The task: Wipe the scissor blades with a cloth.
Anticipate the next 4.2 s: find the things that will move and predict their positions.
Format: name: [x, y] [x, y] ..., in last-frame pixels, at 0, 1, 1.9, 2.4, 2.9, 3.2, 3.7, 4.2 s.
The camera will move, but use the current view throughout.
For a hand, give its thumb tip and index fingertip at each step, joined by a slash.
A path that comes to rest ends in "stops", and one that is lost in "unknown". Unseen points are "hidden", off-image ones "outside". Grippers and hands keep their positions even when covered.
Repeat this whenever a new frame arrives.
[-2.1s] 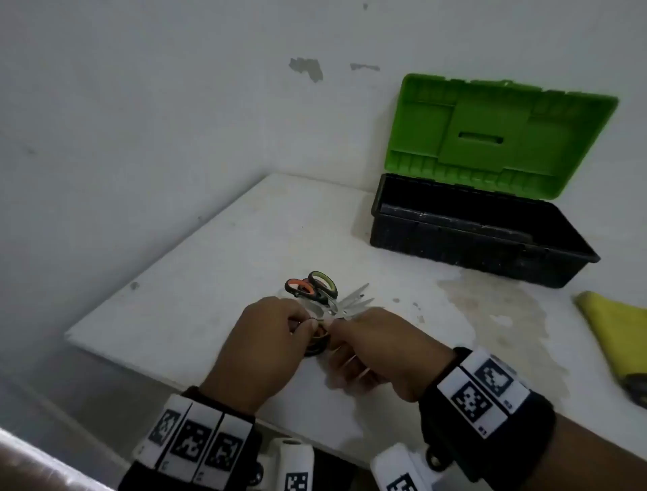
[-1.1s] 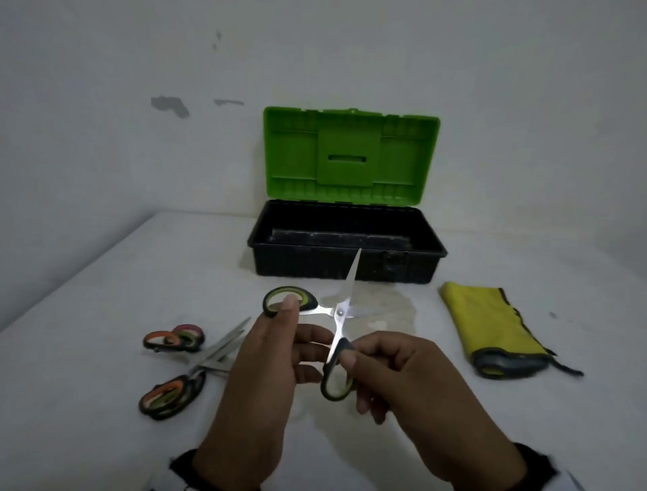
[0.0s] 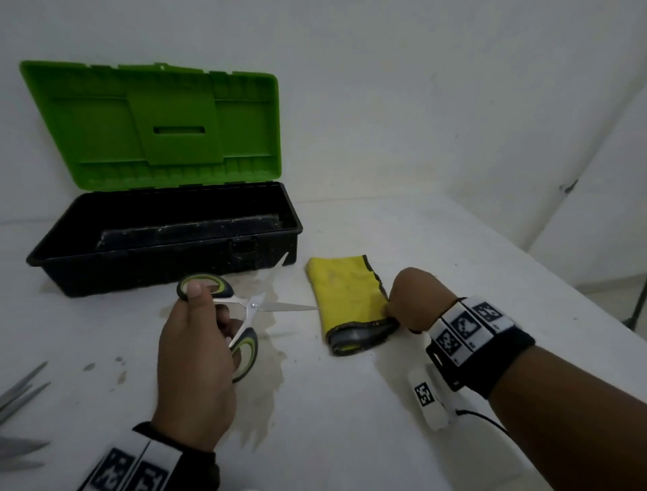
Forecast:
scissors with green and black handles: [252, 305] [113, 309] [110, 321] [94, 306] [109, 316] [109, 317] [105, 310] [100, 306]
yellow and grey cloth: [350, 302] [224, 363] [186, 367] [260, 357] [202, 376] [207, 382] [213, 380] [220, 379]
left hand: [191, 280]/[227, 293] [54, 299]/[93, 284] [51, 307]/[97, 294] [43, 275]/[88, 279] [83, 282]/[130, 287] [80, 277]/[127, 288] [55, 265]/[105, 276] [58, 264]/[105, 280]
right hand: [392, 303]/[405, 302] [193, 318]/[177, 306] [133, 314]/[141, 310] [209, 279]/[203, 278] [129, 332]/[114, 310] [132, 345]/[136, 328] [143, 339]/[137, 324] [153, 337]/[147, 326]

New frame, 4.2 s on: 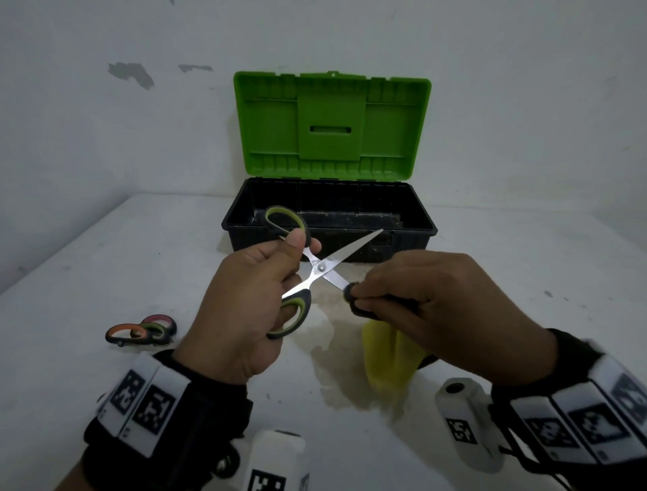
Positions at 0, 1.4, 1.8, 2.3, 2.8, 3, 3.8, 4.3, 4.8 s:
scissors with green and black handles: [319, 268] [312, 263] [322, 265] [315, 265] [329, 268] [330, 270] [334, 274] [327, 265] [329, 276]
yellow and grey cloth: [390, 351] [413, 364] [428, 356] [428, 374] [403, 356] [369, 355] [391, 375] [384, 378] [400, 356]
left hand: [300, 231]/[323, 249] [288, 224]/[313, 245] [302, 231]/[322, 251] [290, 229]/[316, 249] [310, 228]/[337, 250] [309, 230]/[336, 255] [316, 231]/[343, 257] [319, 230]/[343, 260] [314, 228]/[337, 261]
right hand: [360, 301]/[352, 292] [384, 319]/[374, 306] [372, 283]/[359, 268] [401, 327]/[385, 316] [354, 287]/[342, 274] [349, 295]/[338, 275] [343, 304]/[333, 295] [332, 287]/[320, 276] [369, 268]/[356, 255]

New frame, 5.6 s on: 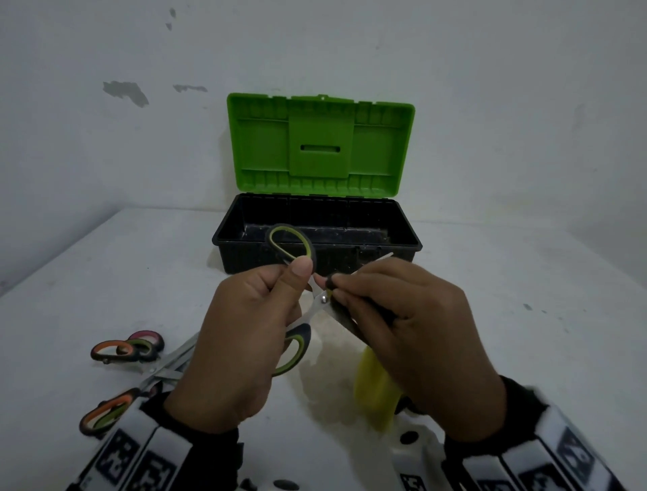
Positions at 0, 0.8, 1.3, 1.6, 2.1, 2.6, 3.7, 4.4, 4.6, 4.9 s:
scissors with green and black handles: [321, 299] [316, 298] [315, 300] [313, 299] [314, 295] [315, 294] [313, 299] [310, 299] stops
yellow and grey cloth: [377, 383] [382, 383] [398, 375] [403, 370] [382, 377] [405, 373] [393, 370] [386, 381] [404, 373] [399, 363]
left hand: [306, 257]/[322, 305] [292, 257]/[321, 282] [291, 257]/[320, 284] [290, 256]/[317, 291] [295, 258]/[319, 286] [305, 267]/[323, 279] [303, 264]/[300, 308] [290, 253]/[299, 294] [289, 260]/[297, 293] [286, 260]/[297, 291]
right hand: [345, 292]/[338, 278] [354, 281]/[353, 281] [380, 269]/[377, 265] [386, 261]/[383, 255] [360, 268]/[348, 255] [375, 259]/[365, 246] [371, 270]/[360, 253] [350, 285]/[344, 274] [370, 272]/[366, 259] [388, 263]/[381, 252]

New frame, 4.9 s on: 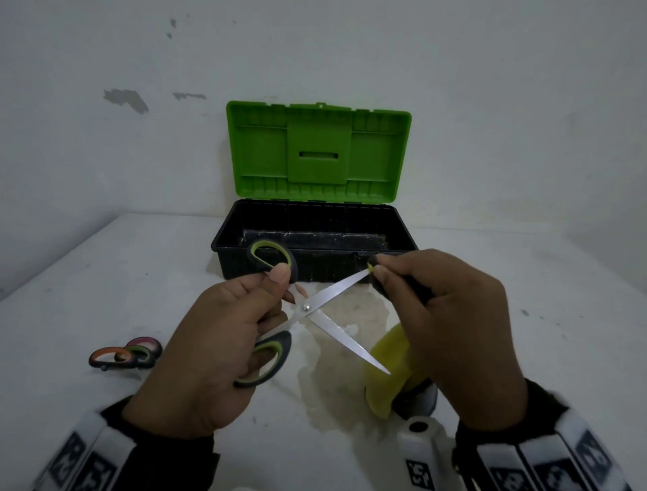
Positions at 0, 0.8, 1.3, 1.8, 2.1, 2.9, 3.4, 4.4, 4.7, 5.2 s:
scissors with green and black handles: [305, 308] [310, 304] [307, 303] [311, 305] [307, 300] [331, 274] [307, 281] [305, 300] [312, 302] [319, 304]
yellow and grey cloth: [396, 370] [383, 379] [372, 402] [366, 385] [415, 365] [410, 378] [398, 401] [385, 359] [378, 359] [371, 360]
left hand: [285, 268]/[295, 299] [296, 262]/[299, 300] [299, 262]/[307, 303] [297, 268]/[297, 304] [305, 267]/[303, 302] [324, 275]/[285, 249] [327, 290]/[317, 303] [333, 316]/[294, 325] [339, 320]/[299, 329] [348, 322]/[308, 319]
right hand: [385, 270]/[379, 260] [365, 274]/[357, 263] [325, 299]/[318, 287] [338, 290]/[332, 281] [396, 257]/[389, 258] [373, 280]/[385, 320] [356, 325]/[347, 333] [396, 323]/[379, 287] [369, 309]/[370, 298] [358, 287]/[359, 276]

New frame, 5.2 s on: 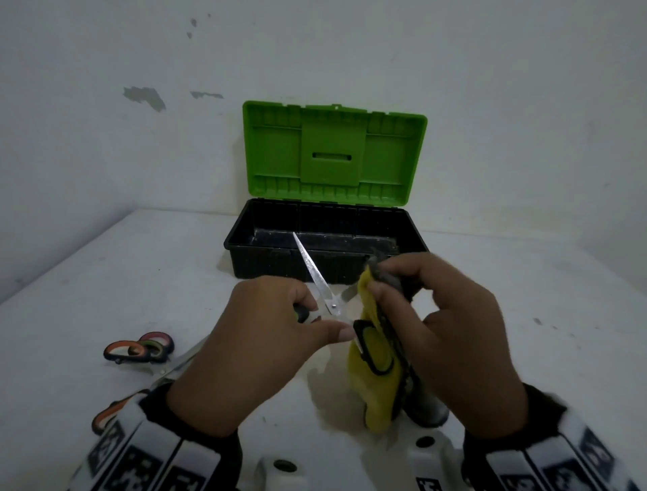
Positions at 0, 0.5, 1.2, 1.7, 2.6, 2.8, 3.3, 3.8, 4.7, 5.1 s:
scissors with green and black handles: [334, 306] [323, 303] [330, 307] [325, 309] [324, 314] [332, 309] [332, 303] [328, 301] [331, 311] [342, 312]
yellow and grey cloth: [386, 364] [392, 365] [379, 374] [377, 376] [400, 337] [377, 371] [378, 356] [361, 359] [395, 335] [391, 380]
left hand: [363, 326]/[323, 321] [351, 323]/[307, 325] [360, 325]/[322, 329] [350, 332]/[309, 334] [351, 335]/[304, 339] [356, 329]/[318, 334] [344, 330]/[308, 329] [338, 330]/[308, 322] [356, 328]/[311, 338] [371, 332]/[322, 331]
right hand: [374, 290]/[376, 280] [375, 293]/[377, 281] [357, 285]/[372, 289] [356, 289]/[370, 295] [402, 257]/[416, 266] [349, 299]/[362, 298] [372, 268]/[386, 280] [346, 282]/[361, 293] [411, 254]/[419, 263] [366, 304]/[381, 307]

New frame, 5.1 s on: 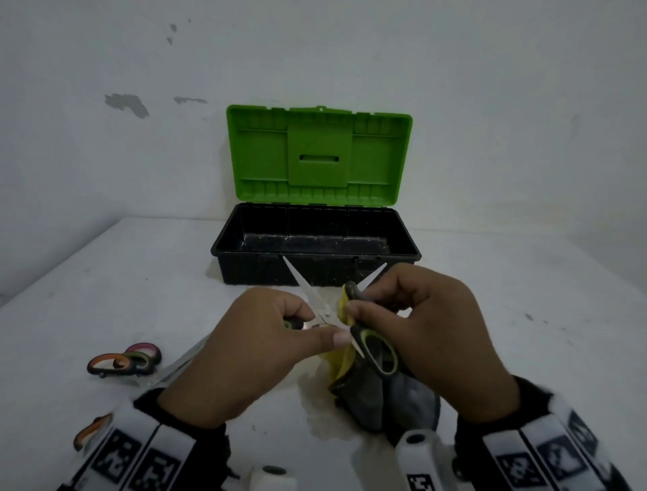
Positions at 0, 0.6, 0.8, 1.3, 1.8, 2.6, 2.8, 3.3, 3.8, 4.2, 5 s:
scissors with green and black handles: [327, 317] [329, 312] [326, 312] [316, 305] [309, 281] [308, 315] [306, 321] [302, 319] [313, 321] [311, 323] [307, 321]
yellow and grey cloth: [376, 385] [389, 348] [394, 336] [383, 391] [343, 391] [398, 356] [367, 378] [348, 378] [370, 367] [364, 373] [391, 351]
left hand: [355, 337]/[307, 337] [358, 332]/[302, 337] [352, 332]/[297, 337] [340, 320]/[304, 315] [273, 267]/[296, 269] [278, 280]/[305, 292] [281, 286]/[308, 295] [286, 277]/[308, 301] [297, 276]/[317, 301] [298, 277]/[316, 303] [299, 284]/[309, 309]
right hand: [349, 309]/[365, 311] [382, 262]/[399, 271] [408, 246]/[420, 254] [351, 341]/[360, 344] [324, 326]/[329, 334] [382, 281]/[394, 282] [323, 318]/[328, 314] [313, 323]/[315, 321] [344, 290]/[350, 295] [340, 303]/[345, 307] [380, 265]/[386, 275]

